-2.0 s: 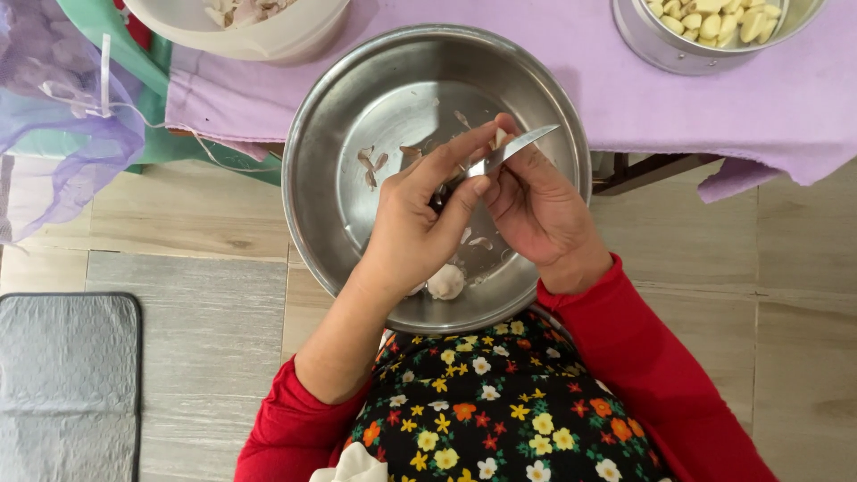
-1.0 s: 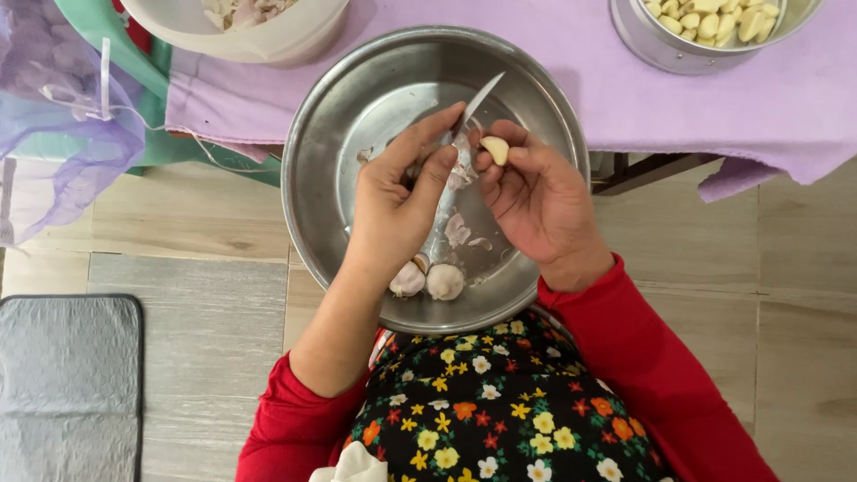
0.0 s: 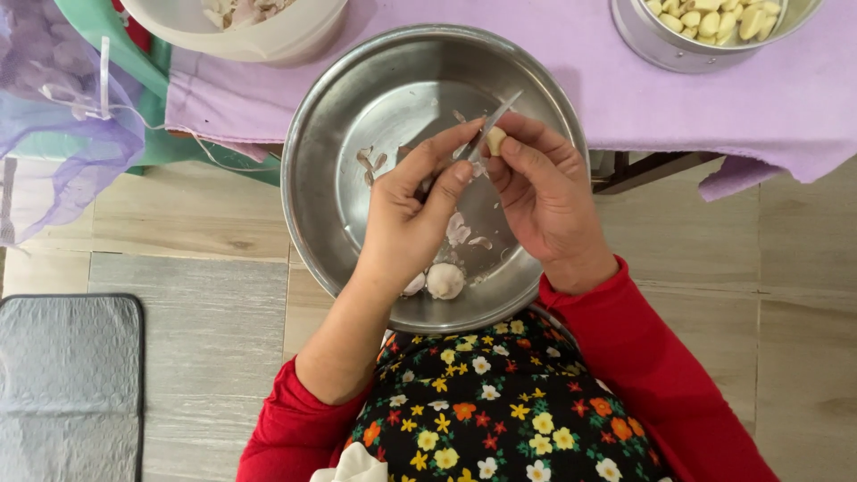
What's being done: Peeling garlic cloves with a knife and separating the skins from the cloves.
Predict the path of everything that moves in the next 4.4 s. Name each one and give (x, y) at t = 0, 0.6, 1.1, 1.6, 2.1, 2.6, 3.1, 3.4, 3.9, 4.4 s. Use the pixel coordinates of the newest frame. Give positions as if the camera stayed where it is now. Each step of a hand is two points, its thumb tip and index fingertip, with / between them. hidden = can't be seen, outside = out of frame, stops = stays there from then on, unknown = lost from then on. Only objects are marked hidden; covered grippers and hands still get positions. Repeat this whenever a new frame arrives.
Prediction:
paring knife with teal handle: (469, 155) (478, 163) (449, 143) (451, 140) (484, 168) (485, 165) (497, 153) (466, 149) (436, 139) (440, 128)
garlic clove: (495, 139) (499, 138) (498, 139) (511, 131) (512, 130) (514, 129) (514, 127) (503, 137) (507, 141) (511, 145)
left hand: (467, 167)/(474, 129) (474, 166)/(484, 125) (445, 150)/(452, 113) (448, 145)/(450, 95) (488, 177)/(495, 127) (481, 175)/(493, 130) (475, 170)/(497, 136) (466, 158)/(478, 122) (437, 143)/(443, 103) (435, 144)/(441, 99)
right hand: (507, 143)/(499, 122) (496, 142)/(502, 117) (509, 144)/(508, 132) (523, 138)/(506, 110) (519, 139)/(510, 111) (520, 138)/(509, 114) (520, 136)/(508, 114) (513, 141)/(503, 117) (519, 140)/(508, 126) (517, 153)/(499, 94)

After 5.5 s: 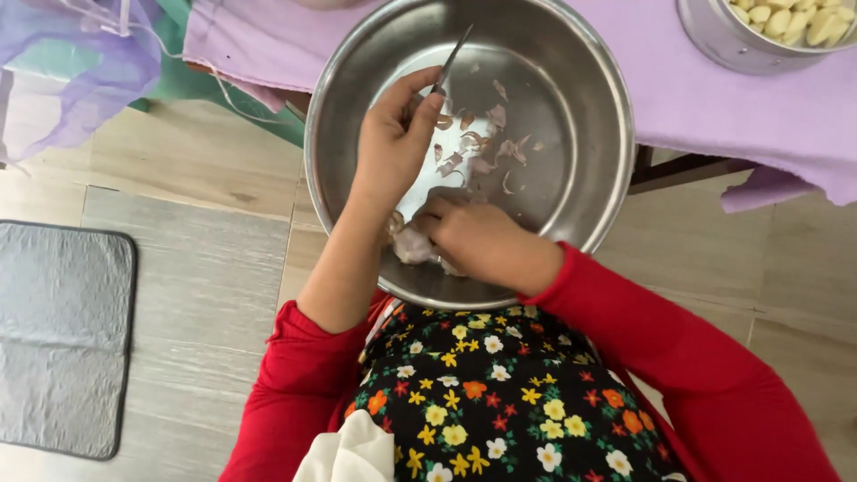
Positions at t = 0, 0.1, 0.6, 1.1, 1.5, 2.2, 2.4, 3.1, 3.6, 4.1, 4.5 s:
paring knife with teal handle: (434, 94) (433, 92) (443, 94) (479, 101) (491, 100) (510, 83) (515, 79) (467, 76) (527, 108) (525, 115) (516, 107)
garlic clove: hidden hidden (481, 133) (519, 104) (512, 97) (521, 97) (522, 86) (529, 93) (534, 85) stops
left hand: (435, 99)/(439, 74) (434, 100)/(440, 75) (441, 100)/(449, 76) (495, 108)/(496, 66) (500, 116)/(500, 109) (511, 93)/(507, 87) (515, 87)/(512, 84) (485, 84)/(467, 55) (528, 121)/(534, 68) (525, 125)/(539, 72) (516, 114)/(532, 68)
right hand: (437, 243)/(419, 229) (432, 244)/(425, 226) (470, 150)/(469, 108) (505, 115)/(516, 77) (515, 105)/(513, 86) (527, 100)/(522, 85) (527, 95)/(529, 78) (540, 99)/(529, 74) (541, 97)/(538, 62) (554, 85)/(542, 56) (546, 84)/(534, 60)

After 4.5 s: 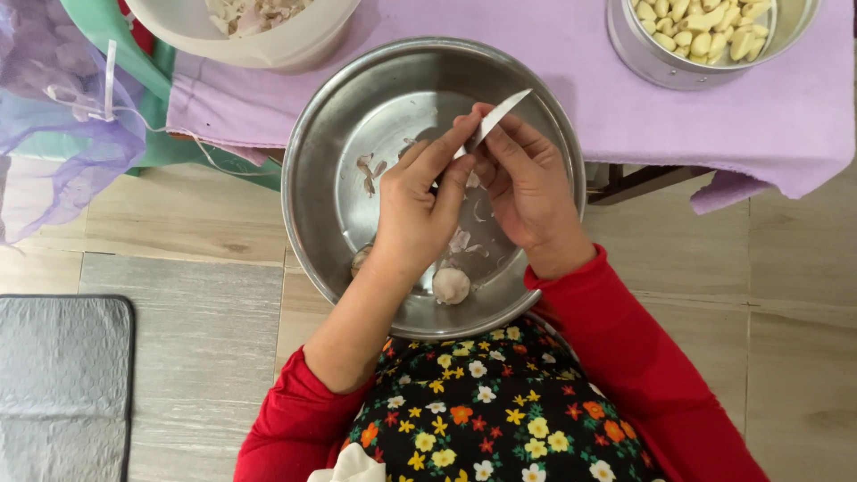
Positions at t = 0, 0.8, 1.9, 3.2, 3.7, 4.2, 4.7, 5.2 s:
paring knife with teal handle: (462, 151) (469, 156) (468, 154) (451, 127) (443, 126) (467, 155) (469, 152) (434, 125)
garlic clove: (482, 123) (489, 123) (489, 126) (478, 145) (481, 130) (491, 118) (496, 129) (492, 131)
left hand: (464, 157)/(470, 117) (472, 163)/(478, 116) (471, 161)/(477, 120) (454, 132)/(459, 95) (440, 141)/(443, 99) (469, 164)/(475, 116) (469, 161)/(477, 126) (437, 137)/(442, 96)
right hand: (489, 127)/(477, 107) (496, 125)/(480, 105) (494, 127)/(484, 104) (485, 148)/(481, 118) (490, 140)/(489, 104) (493, 136)/(501, 96) (503, 137)/(504, 102) (504, 139)/(492, 104)

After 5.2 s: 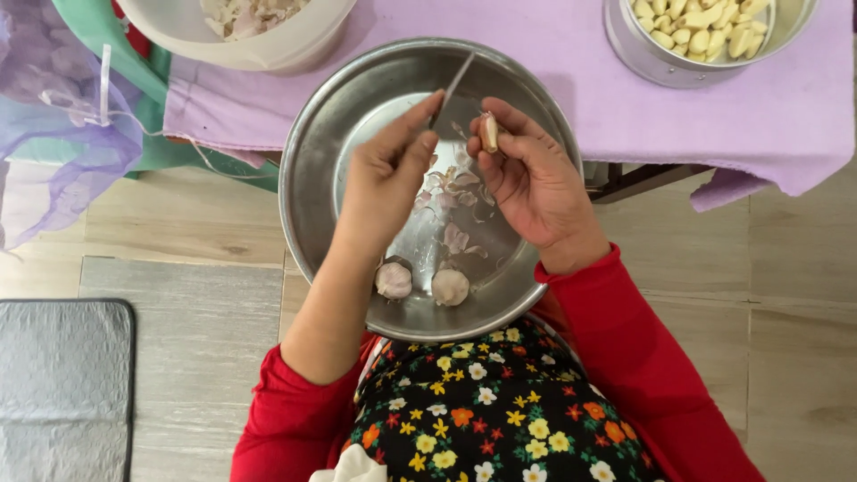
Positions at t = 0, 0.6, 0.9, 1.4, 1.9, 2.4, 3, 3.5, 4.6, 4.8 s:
paring knife with teal handle: (430, 126) (470, 161) (475, 159) (469, 156) (453, 141) (419, 106) (471, 163) (470, 156) (461, 152) (461, 150)
garlic clove: (489, 131) (492, 122) (495, 120) (496, 121) (489, 134) (481, 149) (494, 127) (494, 121) (504, 127) (504, 126)
left hand: (433, 137)/(437, 96) (473, 173)/(479, 123) (474, 169)/(483, 121) (470, 163)/(479, 125) (466, 150)/(474, 108) (421, 117)/(425, 74) (473, 172)/(473, 119) (467, 164)/(476, 119) (472, 160)/(479, 113) (467, 157)/(478, 113)
right hand: (500, 139)/(488, 104) (494, 135)/(487, 96) (497, 132)/(491, 100) (498, 138)/(493, 100) (496, 137)/(491, 110) (487, 153)/(482, 134) (502, 129)/(503, 111) (504, 130)/(508, 115) stops

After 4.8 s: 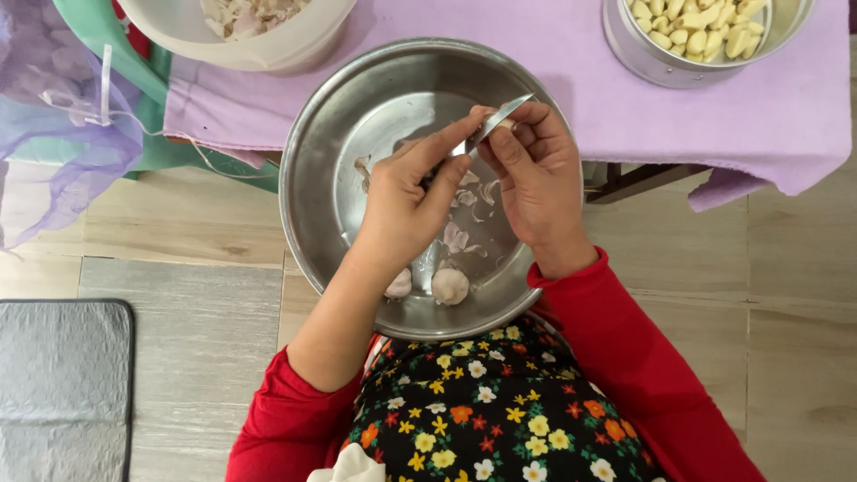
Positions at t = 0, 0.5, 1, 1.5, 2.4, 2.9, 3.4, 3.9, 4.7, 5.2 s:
paring knife with teal handle: (461, 149) (452, 139) (426, 113) (455, 153) (456, 148) (464, 153) (464, 156) (454, 153) (450, 159) (435, 166)
garlic clove: (503, 125) (487, 133) (476, 148) (484, 144) (484, 137) (493, 130) (495, 132) (494, 122) (482, 119) (469, 122)
left hand: (466, 155)/(478, 111) (456, 147)/(465, 111) (428, 129)/(430, 85) (456, 165)/(459, 119) (456, 158)/(466, 129) (463, 168)/(467, 125) (464, 166)/(469, 123) (450, 155)/(465, 125) (445, 149)/(462, 119) (430, 163)/(442, 131)
right hand: (498, 128)/(509, 112) (495, 137)/(493, 117) (484, 151)/(486, 134) (481, 142)/(482, 128) (479, 144)/(483, 123) (495, 137)/(499, 119) (485, 141)/(503, 126) (493, 134)/(497, 110) (490, 122)/(481, 92) (481, 114)/(459, 103)

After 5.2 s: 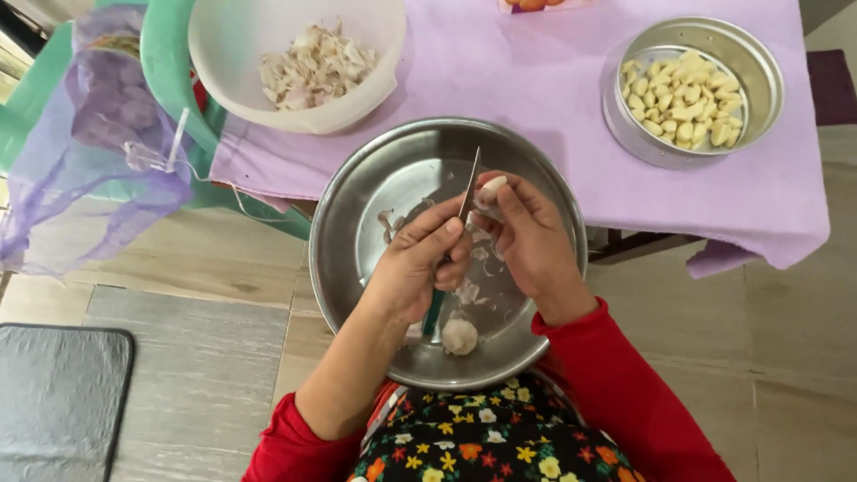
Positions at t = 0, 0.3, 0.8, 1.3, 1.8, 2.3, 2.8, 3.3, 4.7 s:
paring knife with teal handle: (459, 225) (446, 214) (470, 213) (471, 209) (464, 211) (462, 203) (462, 206) (444, 207) (389, 184)
left hand: (455, 222)/(467, 195) (447, 218)/(457, 191) (469, 223)/(471, 184) (469, 215)/(474, 180) (464, 215)/(471, 184) (472, 206)/(479, 174) (465, 212)/(470, 174) (439, 213)/(446, 187) (393, 181)/(399, 163)
right hand: (503, 183)/(483, 172) (512, 182)/(496, 170) (509, 183)/(496, 177) (498, 191)/(490, 178) (500, 193)/(489, 167) (500, 193)/(481, 182) (501, 187)/(479, 207) (504, 193)/(498, 211) (383, 307)/(349, 306)

